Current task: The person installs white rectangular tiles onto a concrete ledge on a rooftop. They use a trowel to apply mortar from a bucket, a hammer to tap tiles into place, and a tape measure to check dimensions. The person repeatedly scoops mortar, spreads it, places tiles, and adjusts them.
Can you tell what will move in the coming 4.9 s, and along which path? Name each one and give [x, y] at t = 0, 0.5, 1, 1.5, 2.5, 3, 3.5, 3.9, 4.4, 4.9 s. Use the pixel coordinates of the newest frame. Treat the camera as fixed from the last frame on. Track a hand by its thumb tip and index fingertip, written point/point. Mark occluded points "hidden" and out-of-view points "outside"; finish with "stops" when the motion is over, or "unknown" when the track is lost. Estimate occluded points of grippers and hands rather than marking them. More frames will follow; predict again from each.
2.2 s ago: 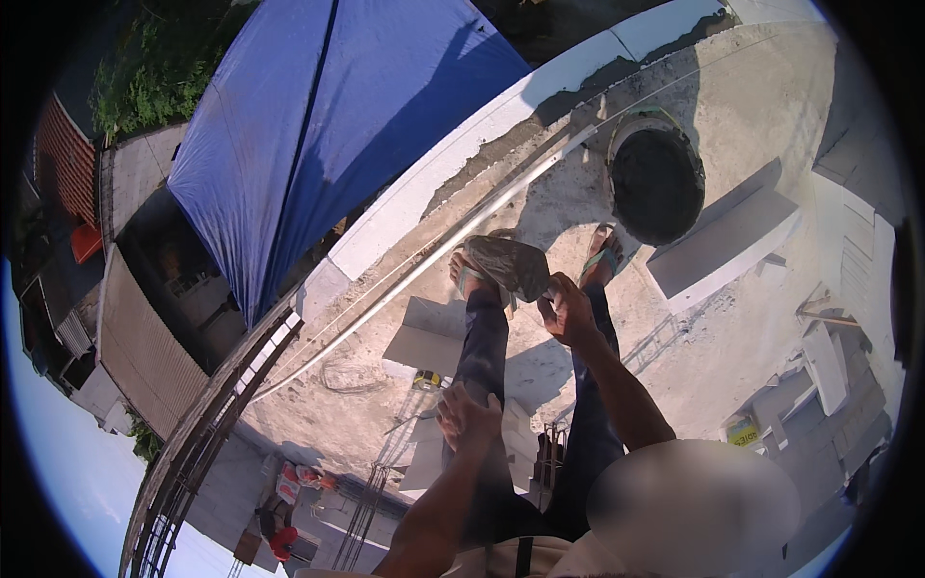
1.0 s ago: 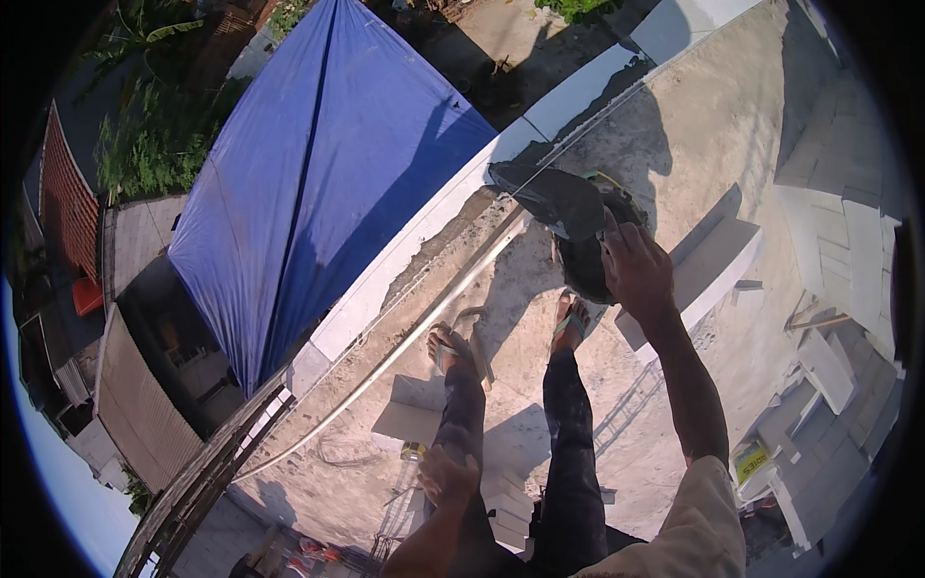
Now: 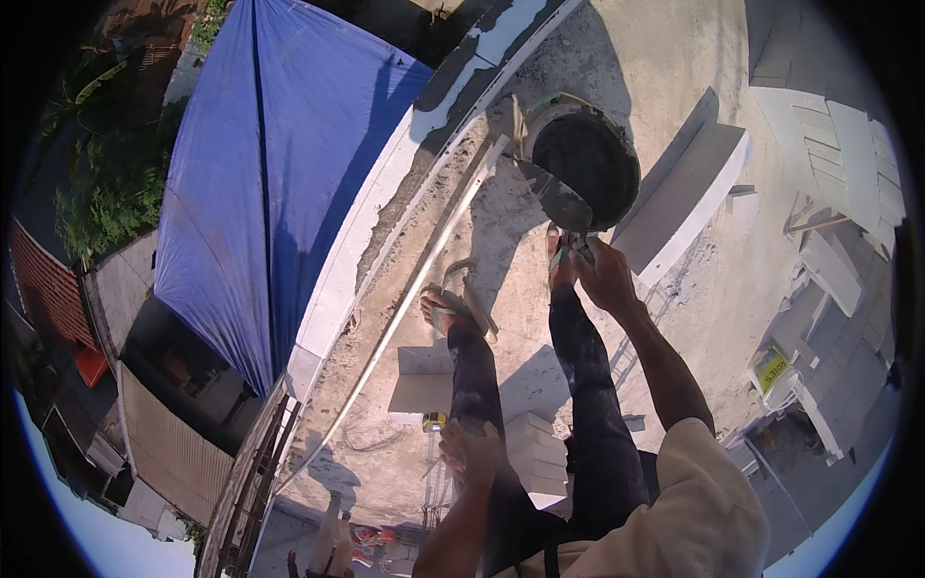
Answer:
steel trowel with wooden handle: [564, 205] [580, 185] [433, 261] [466, 98] [579, 161] [599, 162] [624, 4] outside outside [676, 139]
right hand: [571, 253]/[576, 240] [593, 211]/[598, 218] [488, 283]/[480, 262] [520, 161]/[511, 138] [581, 189]/[590, 191] [607, 202]/[618, 194] [655, 28]/[667, 15] outside [697, 19]/[703, 8] [698, 178]/[708, 168]

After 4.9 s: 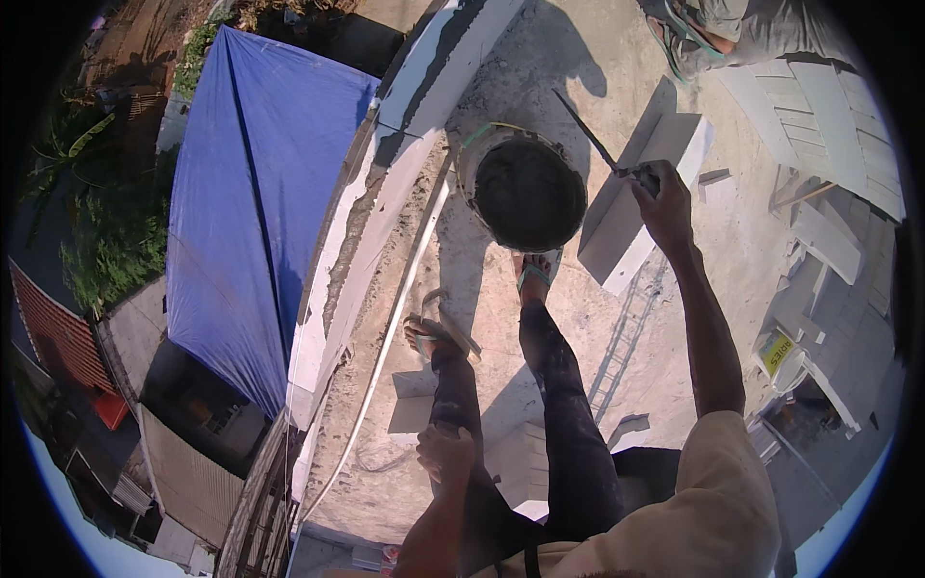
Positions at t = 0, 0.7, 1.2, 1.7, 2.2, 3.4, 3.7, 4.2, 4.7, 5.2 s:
steel trowel with wooden handle: [600, 147] [529, 223] stops
white rectangular concrete block: [643, 205] [650, 195] [668, 303] [608, 462] outside [356, 117] [364, 113] stops
left hand: [462, 432]/[431, 431] [453, 429]/[422, 424] [459, 426]/[431, 407] [545, 473]/[529, 421] [314, 568]/[241, 546] [340, 336]/[265, 278] [345, 327]/[276, 272] stops
right hand: [633, 182]/[643, 169] [627, 210]/[656, 218] [662, 334]/[686, 316] [677, 475]/[684, 440] outside [363, 132]/[321, 133] [368, 127]/[328, 128] [374, 116]/[329, 124] [393, 128]/[327, 127] [382, 122]/[328, 123]

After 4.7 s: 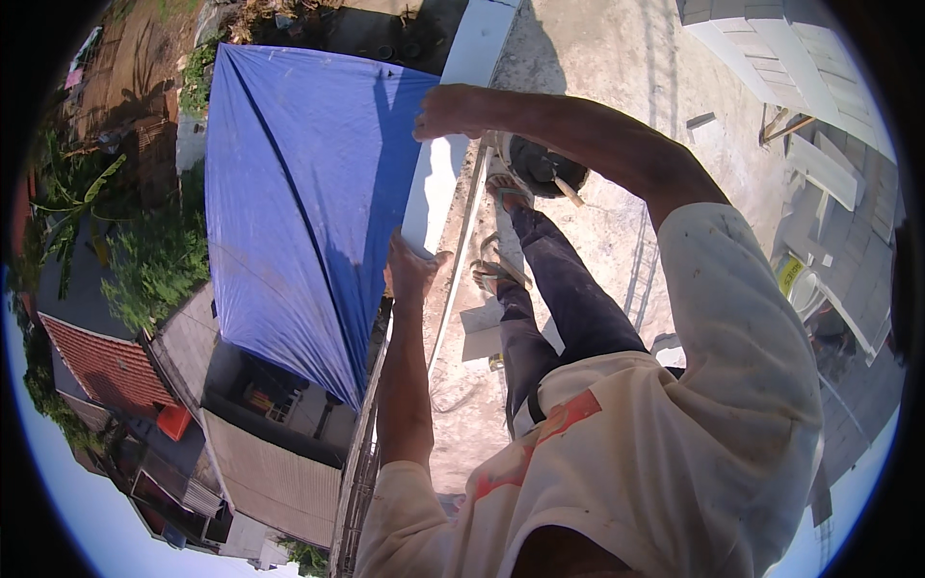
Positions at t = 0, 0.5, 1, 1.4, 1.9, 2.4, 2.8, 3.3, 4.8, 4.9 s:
white rectangular concrete block: [454, 123] [453, 123] [457, 124] [466, 78] stops
claw hammer with wooden handle: [506, 263] [506, 263] [506, 263] [506, 263] [506, 263] [503, 253] [520, 272] [460, 300] [599, 138] [573, 44]
left hand: [449, 256]/[400, 227] [446, 253]/[397, 224] [457, 251]/[403, 217] [458, 266]/[392, 247] [535, 376]/[502, 355] [539, 368]/[518, 359] [525, 356]/[504, 344] [432, 228]/[388, 194] [454, 123]/[429, 111] [459, 107]/[432, 95]
right hand: [465, 130]/[422, 132] [459, 127]/[424, 130] [482, 125]/[430, 126] [564, 276]/[565, 226] [544, 305]/[558, 296] [505, 268]/[515, 253] [512, 271]/[522, 264] [461, 289]/[453, 299] [594, 148]/[602, 105] [583, 67]/[583, 25]

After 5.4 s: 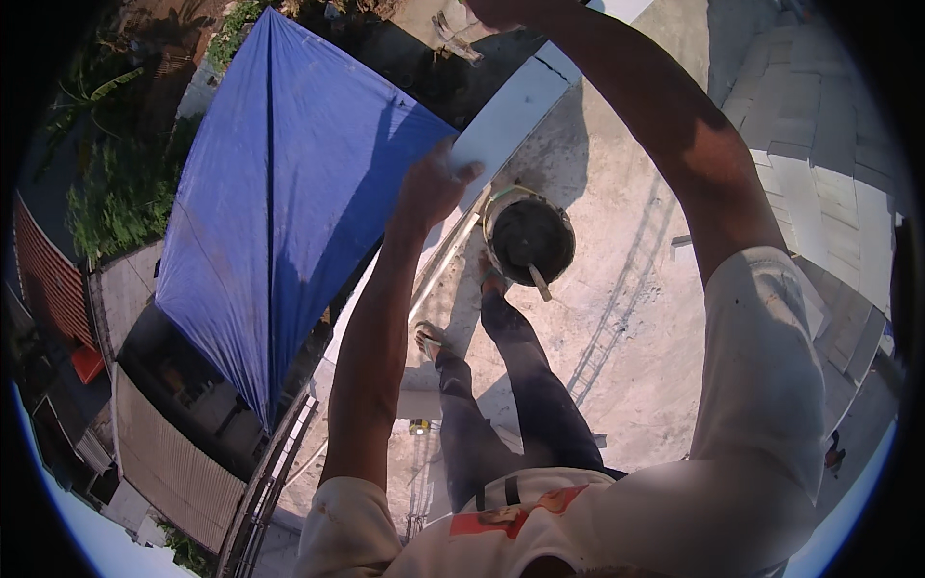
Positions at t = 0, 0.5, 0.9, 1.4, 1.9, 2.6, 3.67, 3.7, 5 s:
claw hammer with wooden handle: [462, 32] [474, 61] [480, 57] [598, 136] [587, 160] [442, 363] [402, 336] [405, 333] [528, 337]
left hand: [484, 165]/[460, 140] [485, 167]/[462, 140] [492, 165]/[468, 139] [489, 167]/[462, 142] [493, 160]/[467, 138] [374, 297]/[368, 262] [379, 293]/[373, 265] [381, 291]/[375, 263] [501, 463]/[461, 460]
right hand: [494, 20]/[501, 21] [487, 43]/[493, 38] [516, 47]/[505, 32] [607, 166]/[606, 134] [593, 198]/[613, 149] [449, 402]/[442, 368] [409, 376]/[389, 348] [410, 375]/[392, 346] [530, 361]/[535, 346]

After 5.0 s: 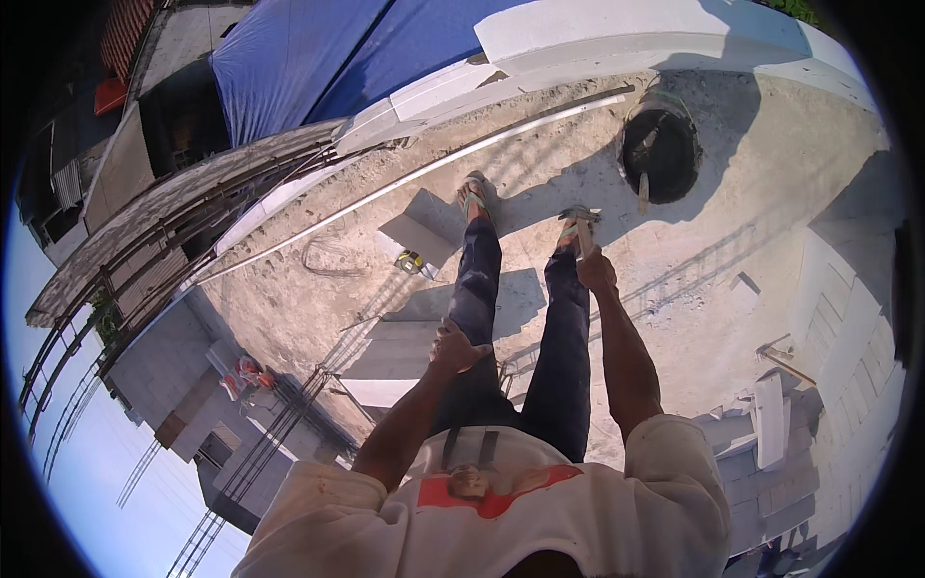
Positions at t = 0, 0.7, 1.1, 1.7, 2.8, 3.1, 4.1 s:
steel trowel with wooden handle: [645, 168] [655, 168] [693, 160] [603, 184] [401, 167] [386, 168] [680, 159]
claw hammer with wooden handle: [584, 243] [514, 173] stops
left hand: [485, 350]/[441, 321] [488, 354]/[453, 335] [489, 355]/[454, 338] [479, 341]/[454, 335] stops
right hand: [578, 263]/[590, 254] [650, 183]/[656, 193] [681, 183]/[684, 187] [599, 223]/[601, 227] [430, 185]/[428, 175] [423, 188]/[414, 175] [670, 175]/[677, 176]

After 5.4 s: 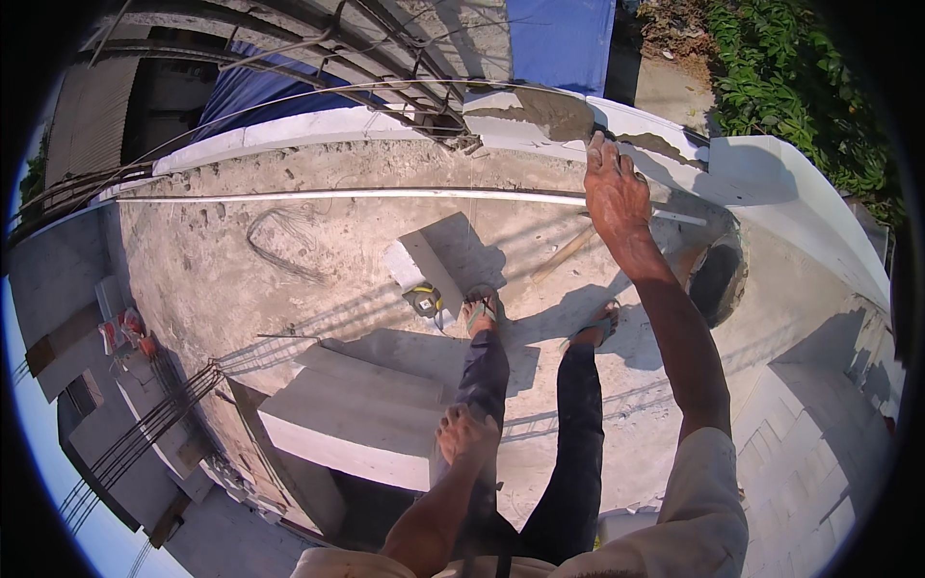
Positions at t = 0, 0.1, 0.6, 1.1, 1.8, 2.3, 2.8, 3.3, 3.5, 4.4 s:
steel trowel with wooden handle: [564, 116] [611, 123] [611, 121] [682, 292] [697, 282] [700, 251] [694, 191] [747, 201] [745, 220] [739, 274]
left hand: [489, 419]/[464, 407] [489, 419]/[464, 407] [487, 417]/[462, 404] [494, 417]/[468, 402] [501, 420]/[475, 403] [500, 411]/[476, 396] [498, 411]/[474, 397] [499, 409]/[475, 397] [497, 409]/[475, 398] [506, 413]/[484, 400]
right hand: [603, 172]/[605, 136] [639, 175]/[644, 144] [625, 178]/[623, 179] [669, 319]/[666, 329] [697, 307]/[696, 311] [690, 291]/[692, 293] [692, 226]/[687, 229] [753, 235]/[742, 231] [746, 255]/[734, 249] [742, 311]/[733, 305]

